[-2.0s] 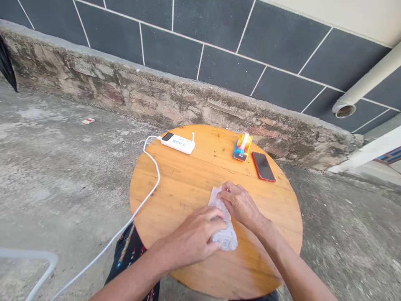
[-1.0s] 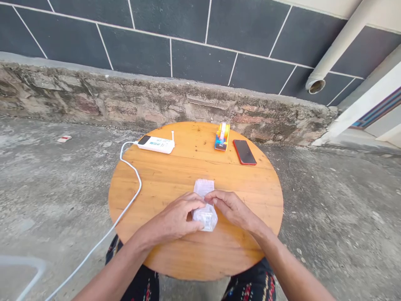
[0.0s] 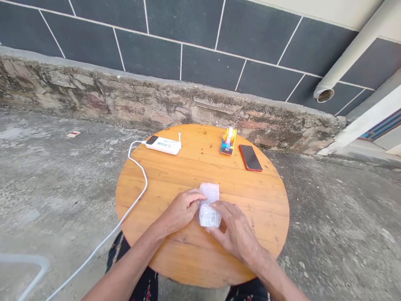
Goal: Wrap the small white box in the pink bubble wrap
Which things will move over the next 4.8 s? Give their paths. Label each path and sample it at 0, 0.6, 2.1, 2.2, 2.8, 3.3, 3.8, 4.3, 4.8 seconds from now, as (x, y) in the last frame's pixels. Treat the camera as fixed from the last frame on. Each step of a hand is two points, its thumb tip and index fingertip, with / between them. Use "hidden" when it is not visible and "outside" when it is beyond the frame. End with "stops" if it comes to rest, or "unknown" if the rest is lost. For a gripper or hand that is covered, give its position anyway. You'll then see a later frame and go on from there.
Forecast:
small white box with red logo: (210, 216) (206, 203) stops
left hand: (199, 201)/(210, 202) (190, 210)/(204, 188) (203, 204)/(208, 195) stops
right hand: (211, 226)/(208, 208) (208, 206)/(206, 201) (215, 211)/(212, 200) (217, 209)/(214, 199) (215, 195)/(214, 197) (217, 196)/(214, 198) (209, 188)/(208, 179) (210, 185)/(208, 180) (212, 183)/(209, 180)

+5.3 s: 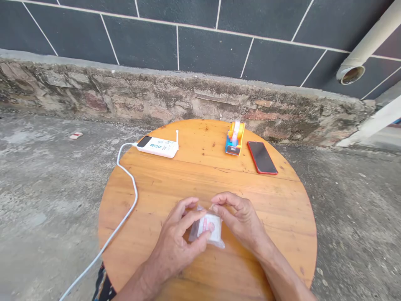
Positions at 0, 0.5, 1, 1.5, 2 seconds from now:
left hand: (202, 228)/(207, 214) (204, 228)/(208, 215) (206, 230)/(206, 209) (184, 215)/(193, 200) (180, 216)/(192, 200)
right hand: (215, 206)/(211, 205) (219, 219)/(203, 217) (249, 271)/(247, 246) (245, 267)/(248, 244) (246, 268)/(248, 246)

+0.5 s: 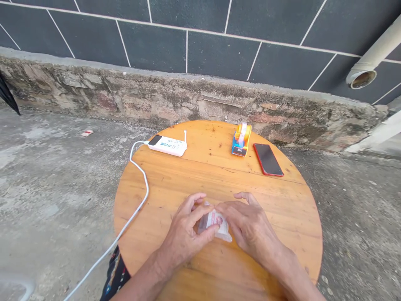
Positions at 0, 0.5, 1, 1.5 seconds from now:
left hand: (212, 223)/(215, 211) (213, 224)/(214, 205) (193, 210)/(201, 196) (189, 211)/(200, 197)
right hand: (227, 215)/(211, 212) (255, 265)/(253, 242) (250, 263)/(254, 242) (251, 263)/(254, 243)

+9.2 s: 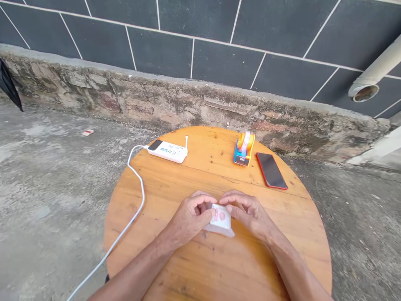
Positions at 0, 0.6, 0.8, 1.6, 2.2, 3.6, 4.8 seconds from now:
left hand: (213, 211)/(217, 204) (214, 212)/(217, 206) (214, 212)/(217, 206) (206, 199)/(207, 196) (208, 205)/(211, 209) (209, 210)/(211, 214) (221, 232)/(223, 214)
right hand: (227, 207)/(220, 206) (232, 231)/(226, 201) (229, 233)/(222, 200) (236, 210)/(236, 209) (227, 211)/(224, 213) (228, 209)/(225, 212) (236, 201)/(235, 206)

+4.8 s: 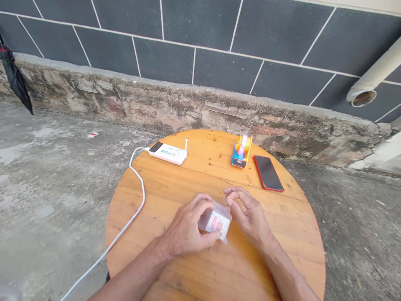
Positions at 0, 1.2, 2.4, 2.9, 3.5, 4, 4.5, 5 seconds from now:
small white box with red logo: (217, 224) (210, 256) (211, 228) stops
pink bubble wrap sheet: (216, 222) (216, 233) (210, 232) (216, 230) (212, 210) (217, 213) (210, 227) (205, 243)
left hand: (215, 230)/(218, 213) (207, 219)/(199, 234) (204, 205)/(203, 211) (205, 210)/(194, 216) (184, 200)/(188, 190) (199, 211)/(208, 204) (194, 209)/(196, 207) (191, 244)/(199, 221)
right hand: (230, 200)/(229, 205) (238, 186)/(237, 191) (219, 224)/(218, 222) (246, 198)/(253, 204) (243, 196)/(243, 182) (233, 222)/(220, 203) (228, 296)/outside outside

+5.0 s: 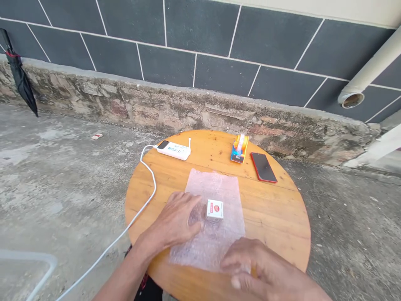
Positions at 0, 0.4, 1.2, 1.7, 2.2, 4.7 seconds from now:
small white box with red logo: (215, 211) (215, 211) (273, 209) stops
left hand: (199, 222)/(205, 204) (194, 236)/(201, 205) (191, 235)/(202, 211) (192, 243)/(206, 221) (190, 247)/(207, 221) (211, 227)/(219, 206)
right hand: (235, 278)/(224, 265) (222, 221)/(218, 195) (272, 228)/(269, 212) (237, 243)/(230, 228) (229, 211)/(224, 199) (270, 268)/(263, 241)

